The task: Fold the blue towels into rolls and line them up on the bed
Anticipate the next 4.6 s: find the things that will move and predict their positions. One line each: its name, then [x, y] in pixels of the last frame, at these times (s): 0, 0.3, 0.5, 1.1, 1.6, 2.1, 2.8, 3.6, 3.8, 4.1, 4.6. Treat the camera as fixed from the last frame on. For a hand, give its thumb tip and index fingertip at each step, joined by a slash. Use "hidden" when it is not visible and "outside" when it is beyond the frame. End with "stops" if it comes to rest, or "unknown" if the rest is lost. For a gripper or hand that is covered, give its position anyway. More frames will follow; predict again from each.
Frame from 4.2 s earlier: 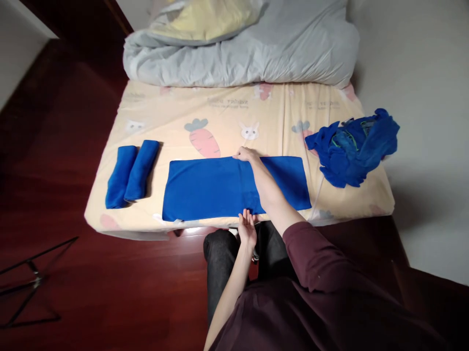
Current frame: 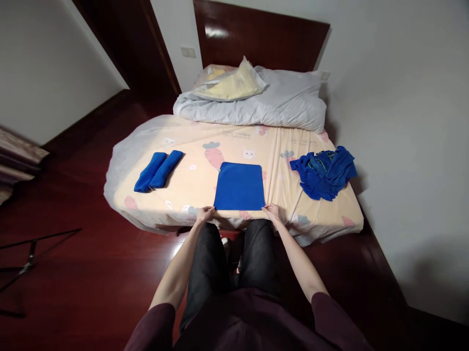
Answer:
left hand: [219, 206]/[215, 211] [218, 214]/[213, 218] [220, 210]/[215, 216] [221, 176]/[221, 177] [223, 167]/[223, 167] [225, 166]/[226, 165] [233, 170]/[231, 163] [216, 222]/[215, 210] [215, 220]/[216, 208] [213, 215]/[216, 206] [212, 216]/[217, 209]
right hand: [260, 207]/[265, 209] [262, 215]/[268, 216] [262, 211]/[266, 212] [258, 177]/[262, 177] [260, 170]/[259, 172] [259, 169]/[259, 169] [249, 172]/[252, 166] [260, 219]/[261, 210] stops

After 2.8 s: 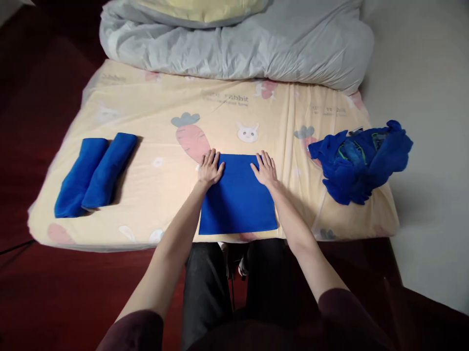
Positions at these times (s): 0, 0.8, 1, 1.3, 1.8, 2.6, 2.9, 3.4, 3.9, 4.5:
blue towel: [238, 194] [239, 203] [240, 207] [239, 204] [240, 203] [239, 207] stops
left hand: [226, 167]/[222, 154] [206, 257]/[203, 237] [205, 253]/[205, 234] [201, 244]/[204, 228] [201, 244]/[206, 232] [199, 240]/[208, 231] [200, 233]/[202, 230] [201, 232]/[202, 230] [200, 232]/[198, 228] [201, 232]/[203, 232]
right hand: [251, 167]/[255, 157] [272, 247]/[272, 231] [273, 246]/[271, 232] [274, 243]/[273, 230] [274, 242]/[270, 231] [276, 237]/[267, 227] [275, 233]/[272, 227] [276, 230]/[274, 228] stops

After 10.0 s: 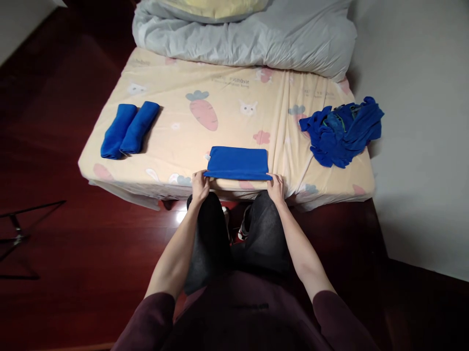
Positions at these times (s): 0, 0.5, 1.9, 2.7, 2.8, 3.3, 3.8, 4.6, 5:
blue towel: [238, 164] [237, 166] [238, 170] [239, 170] [239, 170] [239, 169] [237, 173] [238, 177] [239, 178]

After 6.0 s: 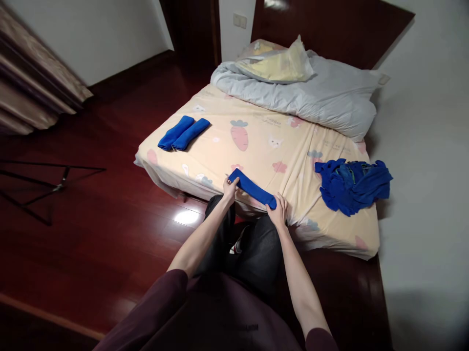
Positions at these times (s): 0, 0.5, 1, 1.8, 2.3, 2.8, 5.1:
blue towel: [253, 189] [247, 172] [202, 143] [170, 124] [173, 125] [171, 128] [182, 133]
left hand: [240, 175]/[235, 176] [248, 168]/[244, 157] [212, 171]/[209, 158] [186, 151]/[179, 143] [189, 152]/[179, 143] [189, 163]/[188, 151] unknown
right hand: [267, 202]/[272, 193] [243, 168]/[251, 159] [189, 132]/[204, 126] [155, 121]/[168, 113] [157, 121]/[171, 114] [193, 167]/[211, 156] [341, 198]/[332, 194]

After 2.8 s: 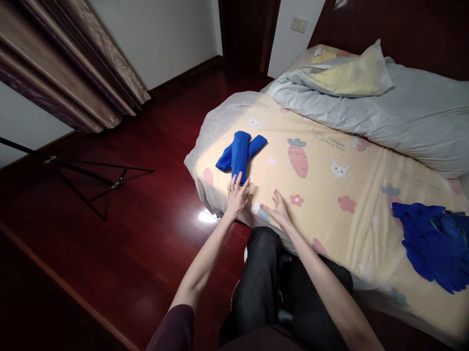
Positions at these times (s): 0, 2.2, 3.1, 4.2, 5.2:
blue towel: [240, 156] [249, 162] stops
lighter blue towel: hidden outside [440, 343] [339, 308] [325, 286]
right hand: [260, 206]/[274, 189] outside/[468, 288] [351, 342]/[360, 333] outside [441, 327]/[442, 315]

